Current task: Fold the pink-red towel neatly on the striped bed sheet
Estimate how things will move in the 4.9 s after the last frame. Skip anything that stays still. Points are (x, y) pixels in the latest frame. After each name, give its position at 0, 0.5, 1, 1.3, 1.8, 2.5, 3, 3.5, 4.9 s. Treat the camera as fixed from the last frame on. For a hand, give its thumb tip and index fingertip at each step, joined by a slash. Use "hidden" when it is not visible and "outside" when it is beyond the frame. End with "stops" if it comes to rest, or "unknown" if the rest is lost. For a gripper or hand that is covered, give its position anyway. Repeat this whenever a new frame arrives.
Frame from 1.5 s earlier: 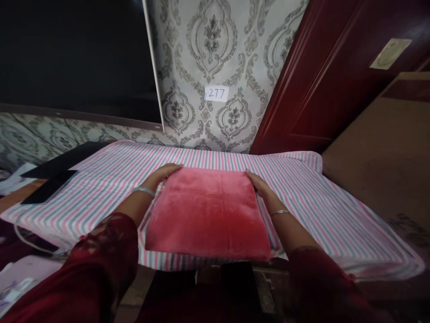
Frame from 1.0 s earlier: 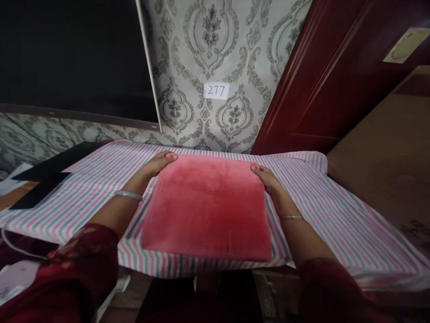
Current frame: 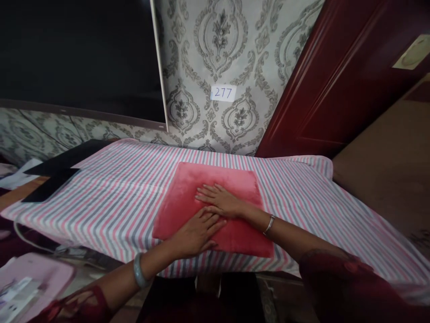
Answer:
left hand: (218, 246)/(228, 222) (216, 243)/(226, 224) (218, 245)/(228, 223) (197, 235)/(205, 221) (192, 236)/(202, 222) (191, 233)/(201, 220) (234, 220)/(245, 209) (246, 192)/(254, 184) (237, 195)/(243, 189)
right hand: (204, 210)/(194, 198) (206, 182)/(201, 172) (206, 182)/(201, 172) (188, 200)/(176, 191) (177, 181)/(172, 175) (182, 180)/(178, 170) (221, 232)/(216, 213) (220, 230)/(213, 210) (221, 242)/(216, 216)

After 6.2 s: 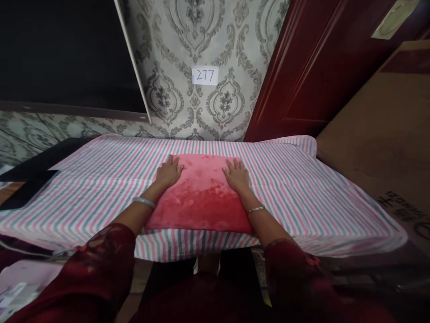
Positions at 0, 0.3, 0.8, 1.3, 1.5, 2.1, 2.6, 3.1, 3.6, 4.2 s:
left hand: (183, 166)/(178, 159) (182, 166)/(177, 159) (178, 176)/(173, 162) (174, 206)/(176, 188) (173, 206)/(175, 188) (167, 226)/(170, 199) (160, 223)/(164, 199) (152, 220)/(162, 200) (153, 220)/(160, 196) (156, 219)/(159, 197)
right hand: (224, 168)/(227, 161) (225, 169)/(227, 162) (229, 178)/(232, 168) (230, 206)/(231, 190) (230, 206)/(231, 190) (233, 228)/(235, 203) (240, 226)/(240, 204) (250, 221)/(243, 203) (248, 217)/(246, 196) (250, 214)/(246, 194)

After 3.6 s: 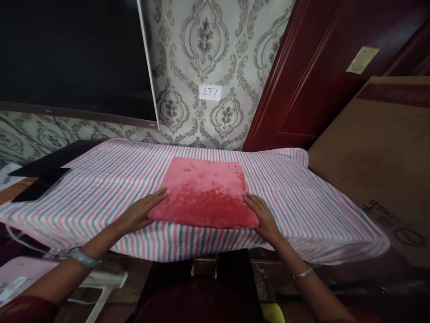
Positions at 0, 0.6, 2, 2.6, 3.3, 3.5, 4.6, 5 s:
left hand: (159, 216)/(167, 194) (162, 214)/(167, 195) (179, 161)/(172, 163) (199, 173)/(192, 163) (201, 180)/(196, 166) (202, 200)/(202, 181) (197, 163)/(193, 160) (190, 163)/(191, 161)
right hand: (246, 218)/(245, 198) (247, 216)/(244, 197) (246, 167)/(245, 167) (220, 175)/(224, 168) (225, 182)/(229, 171) (224, 198)/(228, 184) (230, 166)/(232, 168) (231, 168)/(232, 169)

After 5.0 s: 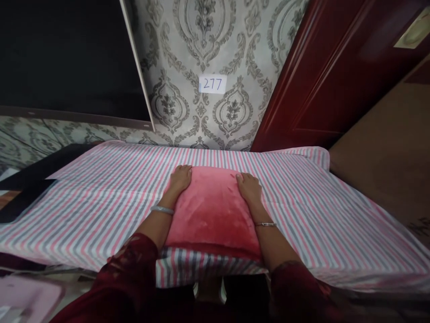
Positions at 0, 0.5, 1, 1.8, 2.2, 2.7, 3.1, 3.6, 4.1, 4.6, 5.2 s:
left hand: (190, 170)/(192, 167) (186, 170)/(191, 166) (187, 167)/(188, 162) (214, 248)/(229, 234) (215, 248)/(229, 233) (191, 245)/(199, 225) (191, 252)/(196, 229) (189, 245)/(195, 226) (239, 258)/(251, 234) (236, 257)/(251, 237) (201, 220)/(200, 199)
right hand: (238, 175)/(240, 176) (239, 175)/(240, 174) (239, 174)/(240, 174) (213, 179)/(208, 171) (217, 173)/(213, 170) (185, 204)/(173, 195) (176, 185)/(172, 175) (179, 173)/(177, 163) (227, 203)/(218, 188) (229, 179)/(225, 171) (231, 205)/(229, 190)

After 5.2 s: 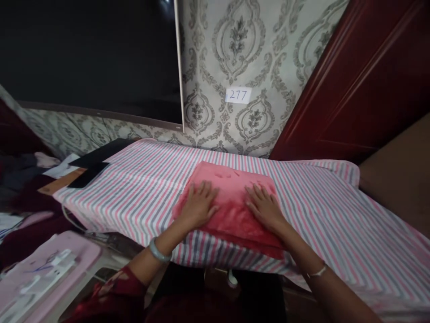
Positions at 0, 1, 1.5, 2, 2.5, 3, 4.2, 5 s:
left hand: (218, 208)/(219, 191) (192, 198)/(186, 198) (187, 199)/(181, 205) (183, 217)/(184, 196) (174, 212)/(182, 201) (207, 210)/(205, 191) (201, 226)/(210, 205) (256, 234)/(260, 219)
right hand: (245, 202)/(245, 188) (277, 225)/(279, 218) (277, 227)/(281, 218) (272, 244)/(280, 218) (279, 246)/(273, 231) (255, 227)/(256, 209) (272, 249)/(268, 224) (273, 237)/(277, 216)

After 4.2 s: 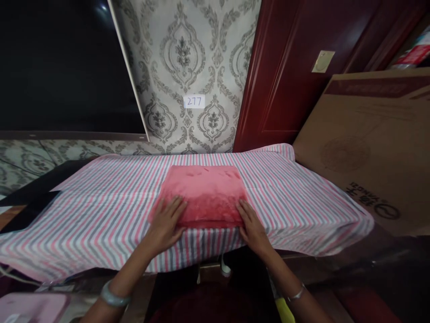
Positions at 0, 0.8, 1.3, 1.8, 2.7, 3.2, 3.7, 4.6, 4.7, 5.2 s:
pink-red plush towel: (203, 195) (201, 193) (209, 170) (207, 139) (196, 191) (195, 192) (193, 196) (196, 193) stops
left hand: (181, 225)/(186, 204) (229, 217)/(231, 203) (220, 151)/(219, 149) unknown
right hand: (244, 225)/(236, 205) (242, 214)/(240, 196) (237, 203)/(225, 206) (227, 172)/(216, 168) (224, 186)/(221, 188) (227, 183)/(228, 179) unknown

